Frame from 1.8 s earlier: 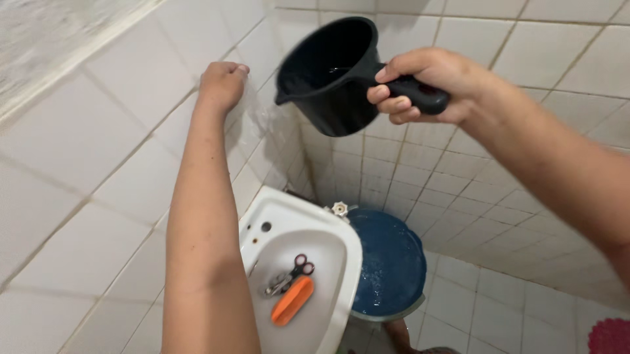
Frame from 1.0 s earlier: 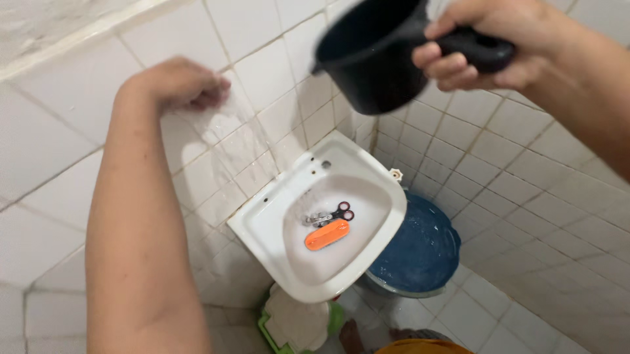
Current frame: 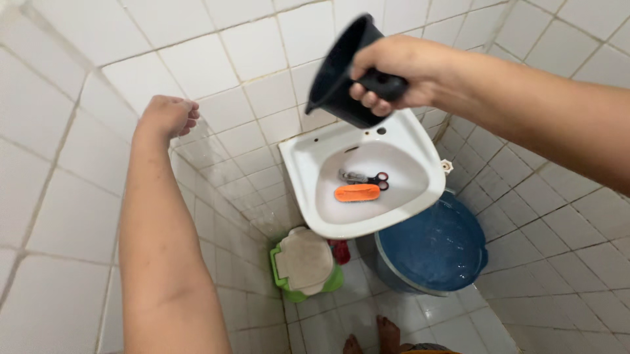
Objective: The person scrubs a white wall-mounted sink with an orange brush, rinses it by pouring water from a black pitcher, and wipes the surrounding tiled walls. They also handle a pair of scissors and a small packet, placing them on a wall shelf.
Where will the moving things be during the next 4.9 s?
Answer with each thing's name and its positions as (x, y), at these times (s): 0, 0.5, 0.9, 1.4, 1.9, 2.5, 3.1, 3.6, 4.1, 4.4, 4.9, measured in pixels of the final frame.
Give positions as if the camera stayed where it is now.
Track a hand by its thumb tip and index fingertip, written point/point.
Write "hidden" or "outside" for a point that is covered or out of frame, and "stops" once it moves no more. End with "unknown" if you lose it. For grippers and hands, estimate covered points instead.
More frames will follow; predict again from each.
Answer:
black plastic pitcher: (345, 74) (248, 90) (203, 136) (292, 157) (291, 187) (242, 230) (150, 299) (383, 264) (444, 253) (427, 259) (382, 285)
left hand: (188, 103)/(196, 109) (132, 97)/(142, 100) (115, 156)/(127, 163) (46, 247)/(39, 260) (58, 317)/(56, 312) (98, 347)/outside (100, 323)/(108, 340) (325, 249)/(321, 253) (348, 291)/(342, 289) (330, 297)/(327, 296) (256, 353)/(252, 350)
right hand: (352, 72)/(355, 74) (294, 64)/(299, 67) (238, 149)/(244, 147) (344, 146)/(356, 159) (309, 213)/(323, 214) (282, 224)/(294, 229) (220, 302)/(215, 288) (442, 275)/(444, 274) (457, 281)/(456, 274) (436, 282)/(437, 271) (419, 293)/(427, 290)

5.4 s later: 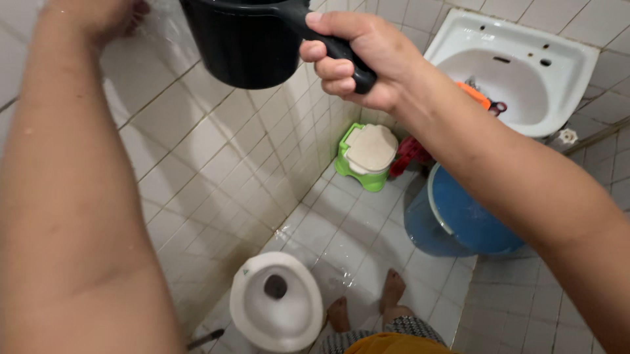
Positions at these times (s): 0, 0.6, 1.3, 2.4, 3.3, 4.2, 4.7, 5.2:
black plastic pitcher: (248, 37) (207, 127) (267, 191) outside outside (527, 337) (626, 250) outside
left hand: (147, 0)/(149, 18) (74, 109)/(86, 124) (42, 188)/(56, 194) outside outside (413, 173)/(414, 178) (513, 95)/(507, 102) outside
right hand: (313, 15)/(320, 35) (263, 135)/(282, 149) (289, 181)/(298, 191) outside outside outside outside outside

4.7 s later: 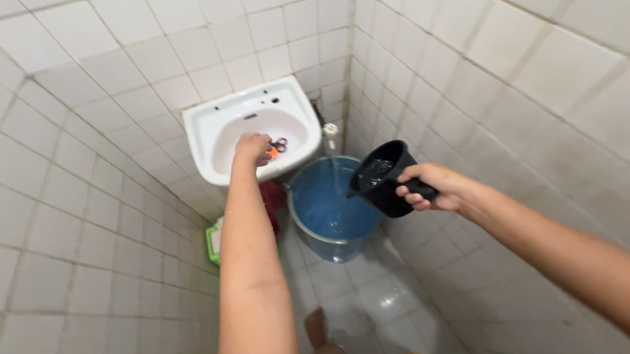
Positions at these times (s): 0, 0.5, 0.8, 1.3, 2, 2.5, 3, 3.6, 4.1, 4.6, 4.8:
black plastic pitcher: (386, 179) outside (346, 79) (364, 11) (362, 182) (352, 197) (398, 65) (467, 145) (596, 126) outside outside
left hand: (265, 139)/(268, 143) outside (258, 36)/(261, 45) (341, 11)/(343, 19) (361, 95)/(364, 100) (345, 97)/(347, 102) (386, 60)/(381, 69) (431, 42)/(429, 50) (522, 104)/(513, 108) (577, 91)/(571, 98) (582, 139)/(570, 143)
right hand: (400, 178)/(403, 184) (297, 4)/(297, 17) (374, 83)/(374, 98) (370, 33)/(371, 40) (353, 194)/(358, 196) (346, 208)/(346, 211) (405, 88)/(402, 97) (488, 175)/(483, 183) (606, 161)/(599, 171) outside outside

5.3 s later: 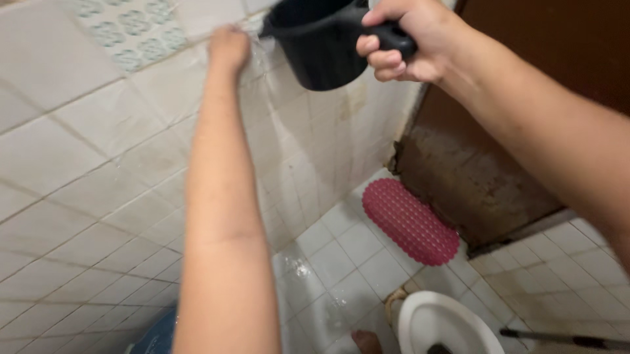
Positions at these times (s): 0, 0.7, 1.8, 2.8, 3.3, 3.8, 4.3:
black plastic pitcher: (319, 41) (433, 32) (243, 315) outside (266, 234) (276, 208) (274, 226)
left hand: (241, 31)/(242, 35) (272, 94)/(271, 98) (144, 294)/(145, 294) outside/(121, 349) (207, 262)/(207, 262) (189, 245)/(188, 244) (162, 281)/(164, 283)
right hand: (371, 20)/(372, 33) (446, 26)/(452, 36) (279, 323)/(278, 316) outside (293, 242)/(294, 238) (312, 204)/(313, 207) (298, 236)/(299, 227)

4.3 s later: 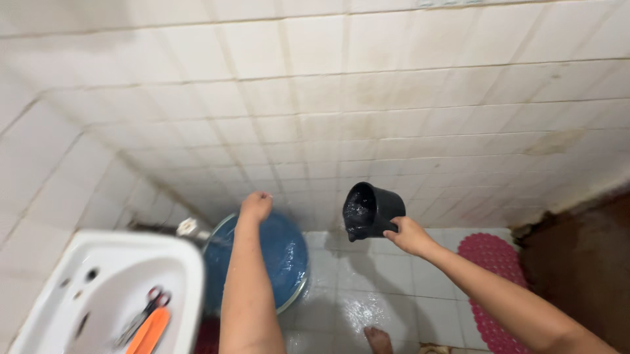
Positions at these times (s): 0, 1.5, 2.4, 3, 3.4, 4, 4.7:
black plastic pitcher: (372, 210) (121, 233) (243, 265) stops
orange scrub brush: (148, 332) (148, 332) (148, 332) (148, 332) (148, 332) (148, 332) (132, 349)
black and pink scissors: (156, 301) (156, 301) (156, 301) (156, 301) (156, 301) (55, 309) (35, 284)
white tap knob: (187, 227) (187, 227) (187, 227) (169, 236) (146, 244) (97, 263) (97, 263)
left hand: (269, 196)/(268, 197) (145, 309)/(140, 301) (122, 343)/(124, 335) outside/(113, 353) (139, 328)/(133, 329) (50, 331)/(56, 324) (136, 352)/(131, 350)
right hand: (388, 232)/(392, 225) (197, 234)/(206, 231) (188, 232)/(169, 222) (162, 239)/(186, 227) (102, 259)/(100, 253) (51, 307)/(51, 298) (31, 281)/(29, 275)

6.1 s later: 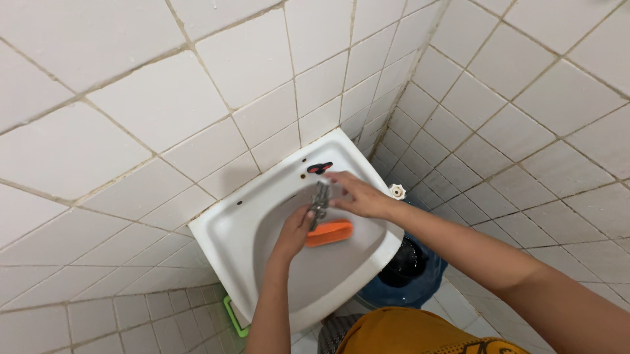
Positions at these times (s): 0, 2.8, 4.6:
bunch of metal nail clippers: (319, 202) (401, 8) (270, 153)
pink and white packet: hidden (506, 28) (297, 160)
left hand: (310, 213)/(315, 209) (428, 4)/(422, 3) (295, 154)/(282, 149)
right hand: (335, 208)/(326, 183) outside unknown

